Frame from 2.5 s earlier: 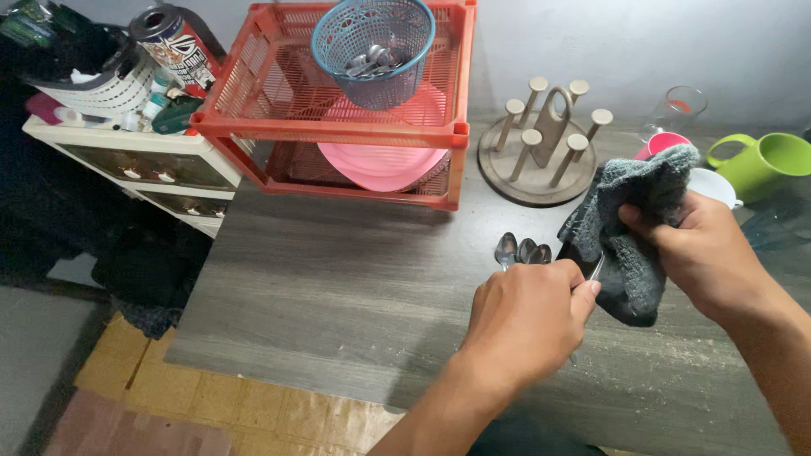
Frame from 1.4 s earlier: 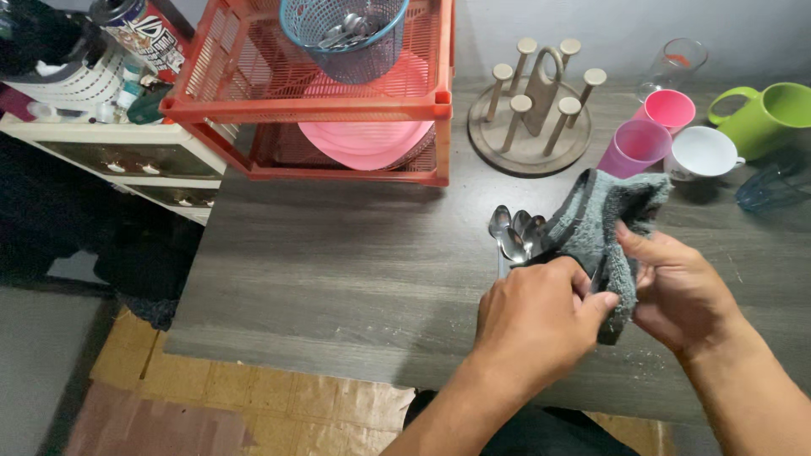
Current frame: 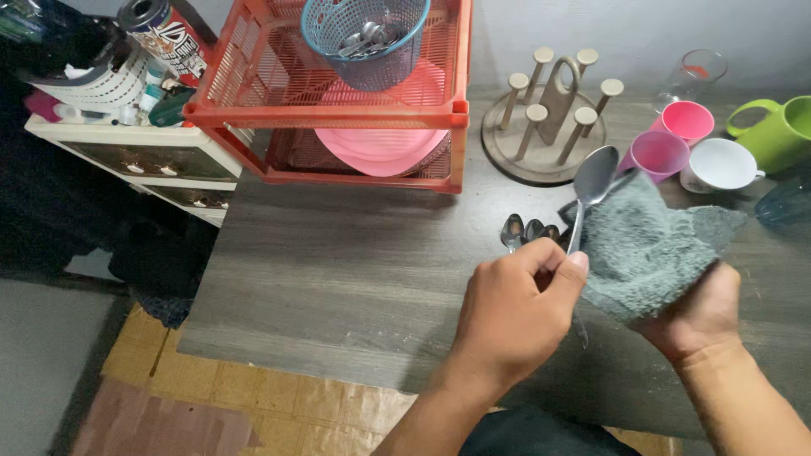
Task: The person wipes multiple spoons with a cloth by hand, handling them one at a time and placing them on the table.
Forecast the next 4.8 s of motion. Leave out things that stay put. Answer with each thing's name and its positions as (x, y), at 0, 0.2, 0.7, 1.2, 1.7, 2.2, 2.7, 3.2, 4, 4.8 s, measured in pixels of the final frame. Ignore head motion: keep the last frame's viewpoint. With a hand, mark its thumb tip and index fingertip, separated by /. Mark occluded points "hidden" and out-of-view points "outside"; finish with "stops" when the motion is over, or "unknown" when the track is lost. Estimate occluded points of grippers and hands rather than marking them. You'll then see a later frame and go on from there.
gray-green cloth: (646, 247) (610, 240) (641, 208) (651, 234) (604, 248) (630, 232) (659, 209) (668, 219) (635, 224) (680, 233)
metal spoon: (578, 228) (603, 239) (604, 243) (583, 249) (578, 228) (599, 260) (608, 258) (562, 237) (601, 261) (573, 226)
left hand: (577, 258)/(562, 284) (609, 260)/(591, 279) (596, 271)/(575, 288) (572, 290)/(556, 308) (581, 253)/(567, 271) (598, 286)/(580, 294) (607, 292)/(588, 306) (563, 277)/(551, 309) (606, 286)/(588, 303) (573, 261)/(563, 290)
right hand: (697, 235)/(647, 211) (660, 223)/(611, 207) (652, 192)/(644, 178) (673, 184)/(646, 188) (638, 225)/(594, 216) (640, 197)/(621, 200) (672, 180)/(657, 172) (740, 170)/(691, 155) (641, 193)/(625, 194) (775, 213)/(718, 176)

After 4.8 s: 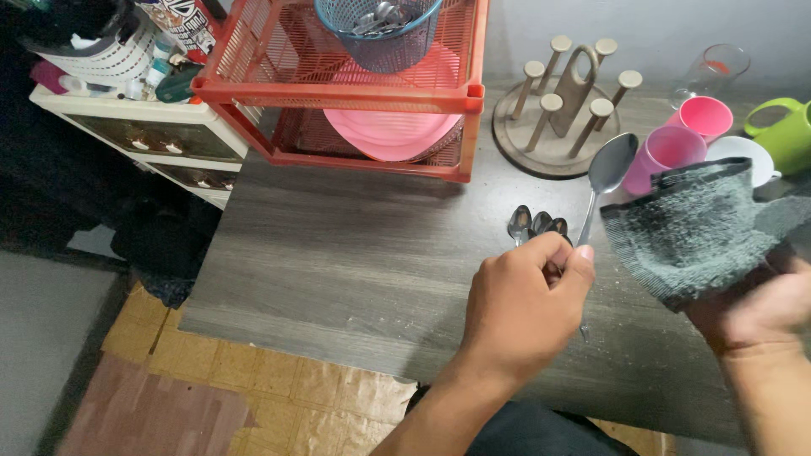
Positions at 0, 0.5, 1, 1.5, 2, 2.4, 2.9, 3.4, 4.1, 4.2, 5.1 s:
gray-green cloth: (694, 231) (620, 243) (633, 258) (647, 244) (643, 262) (579, 276) (586, 292) (595, 304) (686, 318) (695, 319) (704, 272)
metal spoon: (589, 218) (603, 271) (567, 243) (551, 250) (510, 188) (347, 25) hidden hidden hidden hidden hidden
metal spoon: hidden hidden hidden hidden (549, 262) (549, 262) (549, 262) (549, 262) (549, 262) (549, 262) (600, 204)
left hand: (588, 254)/(574, 283) (608, 283)/(591, 300) (551, 240)/(530, 252) (543, 238)/(531, 236) (509, 222)/(496, 236) (353, 41)/(362, 68) outside/(364, 20) (514, 246)/(492, 251) (555, 289)/(539, 277) (550, 286)/(539, 278) (656, 240)/(645, 247)
right hand: (796, 213)/(738, 174) (636, 220)/(604, 219) (633, 237)/(621, 228) (636, 231)/(632, 229) (665, 235)/(658, 235) (589, 252)/(587, 261) (596, 276)/(604, 294) (611, 282)/(611, 295) (704, 286)/(685, 291) (710, 286)/(693, 292) (765, 254)/(725, 232)

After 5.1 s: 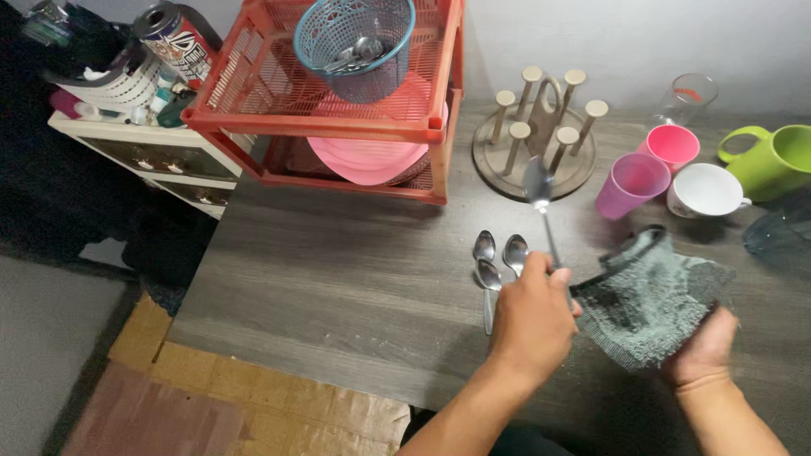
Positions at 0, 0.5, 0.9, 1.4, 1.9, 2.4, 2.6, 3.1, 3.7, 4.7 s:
gray-green cloth: (649, 300) (557, 260) (558, 271) (579, 256) (526, 310) (567, 265) (580, 253) (576, 238) (597, 261) (600, 256)
metal spoon: (549, 231) (567, 214) (549, 279) (539, 281) (489, 276) (519, 271) (533, 279) (574, 266) (571, 296) (550, 291)
left hand: (565, 270)/(561, 276) (538, 275)/(531, 277) (529, 288)/(514, 294) (488, 300)/(484, 306) (448, 269)/(454, 263) (464, 263)/(467, 269) (479, 283)/(488, 294) (549, 280)/(553, 299) (549, 307)/(545, 309) (501, 322)/(508, 332)
right hand: (704, 284)/(669, 261) (562, 251)/(538, 250) (566, 234)/(541, 242) (573, 240)/(571, 235) (514, 312)/(510, 304) (557, 261)/(551, 248) (568, 248)/(562, 236) (605, 211)/(575, 213) (620, 237)/(590, 229) (615, 227)/(599, 233)

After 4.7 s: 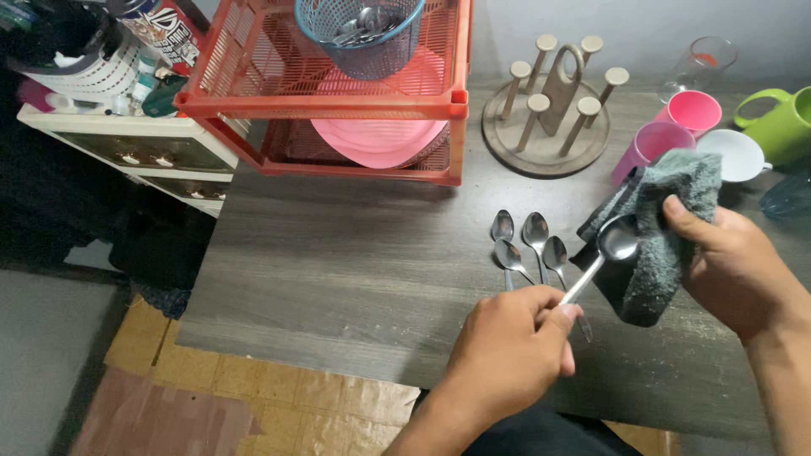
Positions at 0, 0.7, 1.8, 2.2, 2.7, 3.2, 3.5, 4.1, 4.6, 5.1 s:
gray-green cloth: (653, 232) (638, 262) (584, 287) (575, 302) (641, 279) (595, 265) (572, 270) (610, 247) (675, 232) (613, 242)
metal spoon: (592, 271) (582, 255) (535, 191) (507, 199) (615, 204) (589, 188) (578, 186) (567, 261) (587, 273) (649, 204)
left hand: (577, 310)/(578, 319) (547, 252)/(544, 246) (551, 206)/(538, 218) (519, 194)/(503, 188) (607, 243)/(608, 226) (573, 249)/(566, 237) (547, 264)/(527, 243) (552, 279)/(544, 254) (534, 304)/(530, 282) (601, 257)/(585, 237)
right hand: (671, 201)/(649, 208) (667, 232)/(633, 233) (572, 260)/(562, 252) (567, 275)/(559, 274) (666, 257)/(620, 234) (597, 238)/(565, 245) (565, 250)/(548, 252) (619, 217)/(593, 216) (703, 194)/(675, 181) (662, 219)/(608, 215)

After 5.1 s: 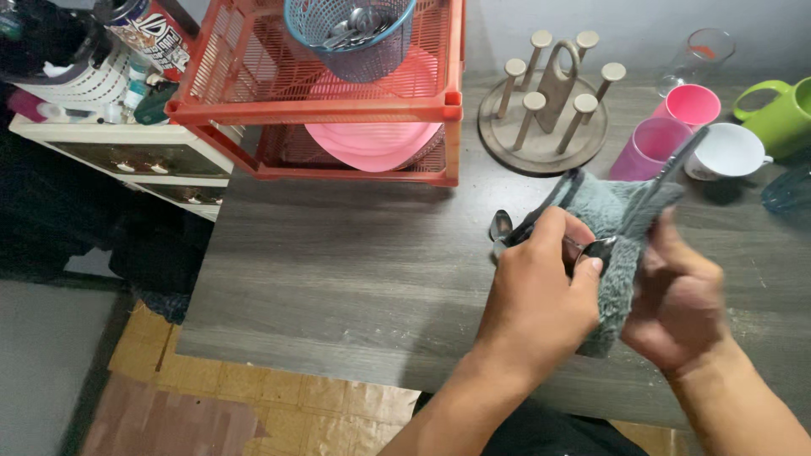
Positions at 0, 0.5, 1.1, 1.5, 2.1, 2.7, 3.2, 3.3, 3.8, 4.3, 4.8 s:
gray-green cloth: (611, 241) (631, 244) (652, 225) (720, 212) (667, 252) (566, 272) (556, 267) (565, 264) (666, 236) (615, 255) (635, 251)
metal spoon: (644, 203) (599, 262) (612, 251) (639, 268) (639, 219) (529, 284) (484, 294) (488, 293) (593, 237) (596, 254) (626, 271)
left hand: (597, 258)/(581, 237) (589, 285)/(571, 262) (576, 269)/(575, 277) (584, 291)/(581, 282) (651, 255)/(612, 229) (542, 301)/(520, 287) (476, 329)/(456, 314) (471, 337)/(453, 321) (565, 298)/(541, 280) (610, 267)/(587, 254) (630, 302)/(596, 286)
right hand: (659, 217)/(604, 213) (637, 212)/(610, 217) (675, 186)/(636, 186) (794, 161)/(735, 141) (718, 226)/(650, 207) (578, 238)/(543, 251) (578, 231)/(550, 234) (595, 225)/(568, 225) (700, 211)/(659, 190) (625, 225)/(589, 236) (661, 221)/(622, 227)

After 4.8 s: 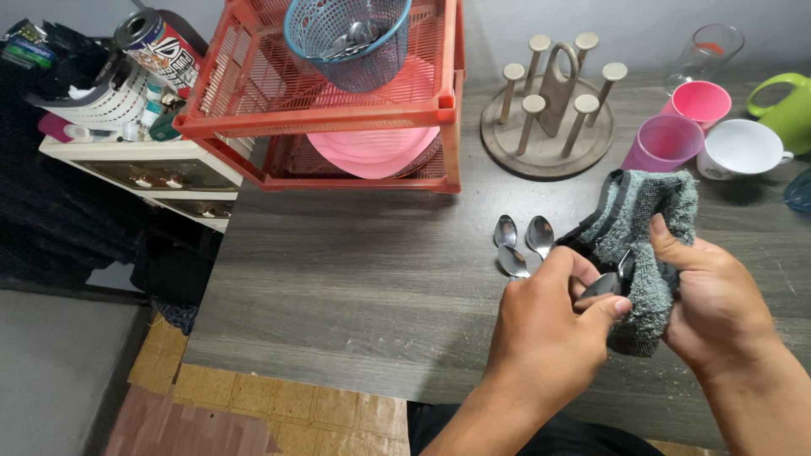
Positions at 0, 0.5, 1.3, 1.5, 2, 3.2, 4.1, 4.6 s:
gray-green cloth: (636, 251) (656, 254) (715, 257) (689, 254) (641, 275) (637, 250) (643, 238) (663, 243)
metal spoon: (620, 269) (627, 288) (652, 237) (674, 219) (621, 246) (634, 294) (634, 257) (645, 289)
left hand: (625, 300)/(590, 285) (618, 337)/(586, 319) (635, 290)/(596, 272) (667, 269)/(626, 249) (638, 268)/(602, 251) (634, 359)/(595, 339) (650, 276)/(614, 269) (656, 322)/(614, 298)
right hand: (661, 218)/(622, 227) (683, 219)/(655, 216) (768, 245)/(714, 211) (743, 232)/(677, 210) (647, 236)/(612, 237) (676, 219)/(656, 215) (675, 226)/(622, 225) (702, 209)/(654, 204)

